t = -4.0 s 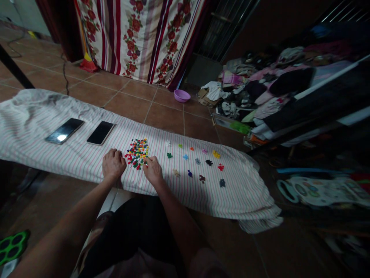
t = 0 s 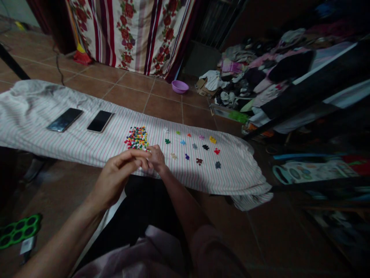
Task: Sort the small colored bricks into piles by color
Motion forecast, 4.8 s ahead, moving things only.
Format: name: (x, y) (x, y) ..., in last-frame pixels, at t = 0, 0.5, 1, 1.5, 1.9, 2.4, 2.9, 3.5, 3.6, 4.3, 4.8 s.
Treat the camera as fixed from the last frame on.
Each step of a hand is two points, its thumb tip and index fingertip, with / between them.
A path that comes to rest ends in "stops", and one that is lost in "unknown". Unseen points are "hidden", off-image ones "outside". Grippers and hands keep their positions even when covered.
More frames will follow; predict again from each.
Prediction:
small brown brick: hidden (146, 151) (146, 147) (185, 155) (204, 163) (201, 162) (202, 161) hidden hidden hidden hidden
left hand: (131, 152)/(131, 147) (122, 146)/(122, 143) (122, 145)/(120, 142) (123, 145)/(119, 142) (122, 146)/(118, 141) (123, 145)/(120, 142) stops
right hand: (149, 153)/(146, 149) (149, 150)/(146, 148) (147, 148)/(146, 148) (185, 156)/(183, 154) (206, 164)/(205, 162) (203, 165)/(202, 163) (205, 164)/(201, 162) (158, 153)/(155, 152) (152, 153)/(150, 152) (149, 151)/(149, 151) (154, 150)/(153, 149)

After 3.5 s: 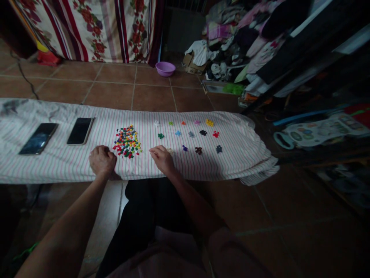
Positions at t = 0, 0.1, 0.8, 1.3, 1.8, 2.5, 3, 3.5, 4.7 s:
small lime green brick: (141, 151) (141, 151) (140, 151) (147, 147) (171, 127) (174, 124) (172, 123) hidden hidden
right hand: (152, 152)/(149, 152) (145, 153)/(143, 152) (141, 152)/(142, 151) (147, 149)/(146, 148) (171, 130)/(169, 127) (177, 125)/(173, 124) (175, 125)/(172, 122) (170, 123)/(167, 122) (139, 139)/(136, 138)

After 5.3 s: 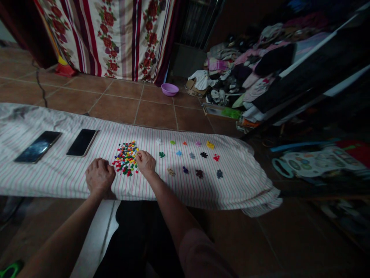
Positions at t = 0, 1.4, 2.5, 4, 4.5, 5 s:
small lime green brick: (137, 154) (167, 142) (175, 142) hidden hidden hidden
right hand: (138, 156)/(136, 155) (167, 146)/(165, 143) (178, 144)/(174, 141) (142, 161)/(136, 158) stops

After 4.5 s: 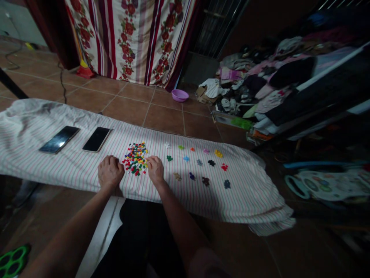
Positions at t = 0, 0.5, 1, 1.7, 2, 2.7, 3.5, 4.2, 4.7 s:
small yellow brick: (147, 160) (148, 159) (149, 159) (156, 157) (162, 155) (217, 155) hidden hidden hidden
right hand: (148, 162)/(145, 160) (150, 160)/(147, 159) (151, 160)/(148, 158) (156, 159)/(155, 157) (163, 158)/(161, 155) (219, 157)/(217, 155) unknown

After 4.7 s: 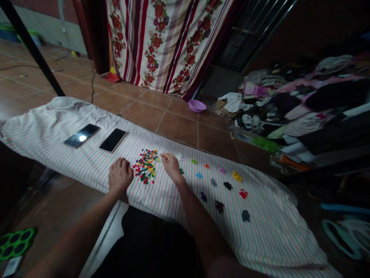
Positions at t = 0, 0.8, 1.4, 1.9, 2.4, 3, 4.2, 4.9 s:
small dark gray brick: hidden (157, 157) (158, 162) (184, 183) (247, 217) (244, 216) hidden hidden
right hand: (163, 158)/(159, 156) (158, 160)/(155, 158) (159, 165)/(157, 164) (187, 189)/(183, 184) (251, 222)/(247, 215) (243, 217)/(243, 213) (254, 230)/(250, 224) unknown

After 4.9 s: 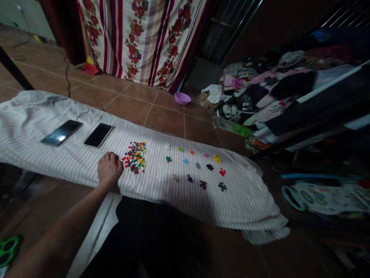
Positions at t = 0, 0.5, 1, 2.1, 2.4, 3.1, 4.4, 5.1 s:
small light gray brick: hidden hidden hidden (139, 143) (138, 143) (156, 149) (199, 165) (200, 164)

